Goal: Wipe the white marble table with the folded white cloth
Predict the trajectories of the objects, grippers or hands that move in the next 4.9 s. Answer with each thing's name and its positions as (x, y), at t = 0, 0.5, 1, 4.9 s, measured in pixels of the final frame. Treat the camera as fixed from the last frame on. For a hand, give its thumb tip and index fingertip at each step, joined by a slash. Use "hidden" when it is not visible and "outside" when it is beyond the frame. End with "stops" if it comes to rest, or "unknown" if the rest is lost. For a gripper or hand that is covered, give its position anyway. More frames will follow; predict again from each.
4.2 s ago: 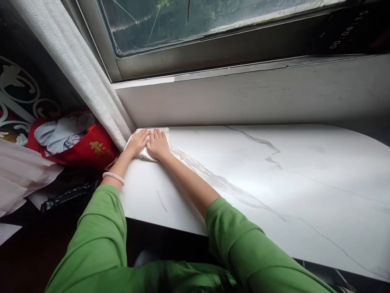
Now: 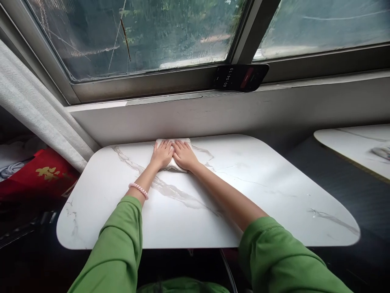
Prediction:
folded white cloth: (173, 155) (197, 209) (206, 197) (217, 166)
left hand: (172, 149)/(172, 143) (209, 208)/(195, 183) (215, 193)/(202, 172) unknown
right hand: (174, 152)/(172, 144) (201, 205)/(194, 183) (209, 193)/(203, 173) (212, 159)/(209, 150)

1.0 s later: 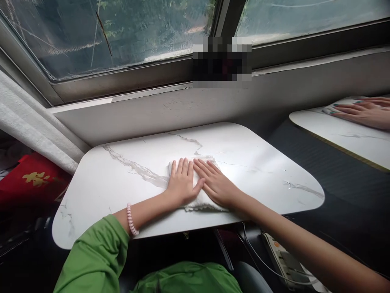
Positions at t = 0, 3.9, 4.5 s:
folded white cloth: (196, 184) (205, 155) (230, 188)
right hand: (199, 180)/(192, 162) (200, 149)/(197, 141) (228, 182)/(219, 163)

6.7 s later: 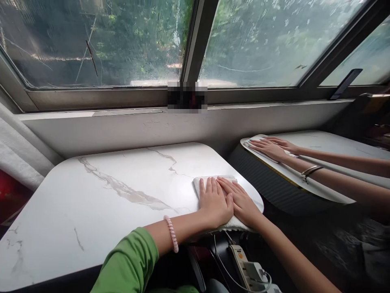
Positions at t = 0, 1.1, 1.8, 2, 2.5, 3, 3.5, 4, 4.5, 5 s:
folded white cloth: (222, 204) (208, 157) (237, 198) (230, 193) (182, 156) (179, 156) (191, 195) (196, 207) (161, 165) (156, 159)
left hand: (233, 193)/(219, 180) (212, 150)/(203, 146) (248, 193)/(234, 180) (237, 185)/(227, 174) (184, 149)/(181, 146) (181, 149)/(177, 145) (200, 188)/(190, 175) (207, 197)/(197, 182) (161, 155)/(160, 152) (152, 150)/(155, 149)
right hand: (224, 195)/(213, 178) (208, 152)/(203, 148) (242, 194)/(234, 181) (233, 186)/(226, 175) (183, 151)/(181, 147) (179, 150)/(176, 146) (191, 188)/(186, 172) (197, 200)/(194, 181) (159, 160)/(160, 152) (156, 154)/(155, 147)

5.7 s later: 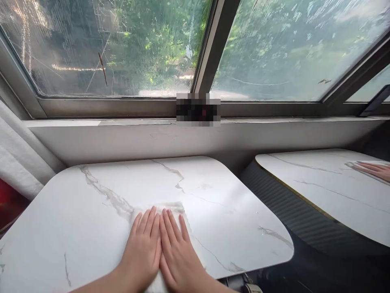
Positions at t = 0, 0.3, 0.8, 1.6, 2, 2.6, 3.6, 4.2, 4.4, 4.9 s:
folded white cloth: (160, 244) (160, 247) (138, 187) (136, 184) (126, 260) (113, 191) (97, 225) (78, 236) (80, 198) (80, 179)
left hand: (157, 233)/(163, 212) (155, 241)/(162, 218) (138, 178)/(141, 169) (135, 177)/(137, 169) (124, 241)/(129, 215) (112, 180)/(116, 173) (93, 212)/(100, 197) (74, 219)/(82, 204) (78, 189)/(84, 180) (78, 172)/(83, 165)
right hand: (160, 248)/(154, 218) (161, 255)/(153, 220) (138, 183)/(141, 169) (135, 181)/(136, 168) (125, 253)/(122, 220) (112, 186)/(115, 173) (92, 219)/(98, 198) (73, 228)/(78, 204) (76, 194)/(82, 179) (75, 174)/(80, 165)

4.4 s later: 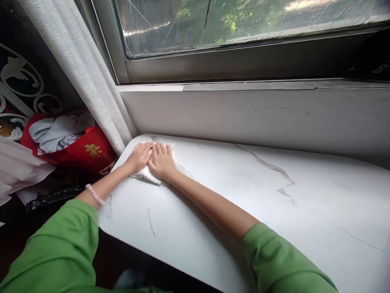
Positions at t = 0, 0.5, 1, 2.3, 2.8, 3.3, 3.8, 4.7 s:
folded white cloth: (151, 163) (149, 145) (136, 169) (149, 150) (149, 153) (164, 226) (173, 188) (185, 157)
left hand: (150, 154)/(155, 146) (148, 137)/(151, 132) (136, 159)/(142, 150) (147, 142)/(150, 135) (149, 145)/(153, 139) (163, 213)/(165, 192) (172, 176)/(175, 164) (185, 150)/(188, 143)
right hand: (150, 159)/(154, 145) (147, 140)/(150, 131) (134, 164)/(140, 150) (146, 146)/(150, 135) (148, 150)/(151, 139) (163, 224)/(161, 196) (172, 184)/(172, 165) (186, 155)/(187, 143)

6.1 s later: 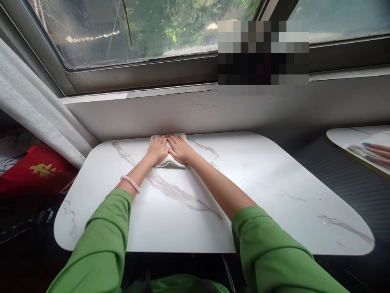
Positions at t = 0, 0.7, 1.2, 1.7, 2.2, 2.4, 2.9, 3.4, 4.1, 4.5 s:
folded white cloth: (169, 151) (194, 182) (227, 221) (208, 166) (201, 145) (203, 146) (252, 193) (276, 195) (237, 143) (260, 165)
left hand: (166, 147)/(167, 139) (192, 173)/(188, 160) (235, 209)/(226, 190) (205, 154)/(209, 147) (204, 132)/(204, 134) (203, 137)/(204, 133) (257, 185)/(249, 167) (281, 187)/(271, 169) (240, 134)/(238, 129) (265, 152)/(257, 143)
right hand: (168, 149)/(167, 139) (193, 177)/(186, 161) (228, 216)/(222, 191) (209, 156)/(202, 145) (206, 135)/(200, 131) (207, 139)/(202, 132) (261, 187)/(249, 165) (281, 189)/(267, 166) (241, 137)/(235, 128) (264, 155)/(254, 143)

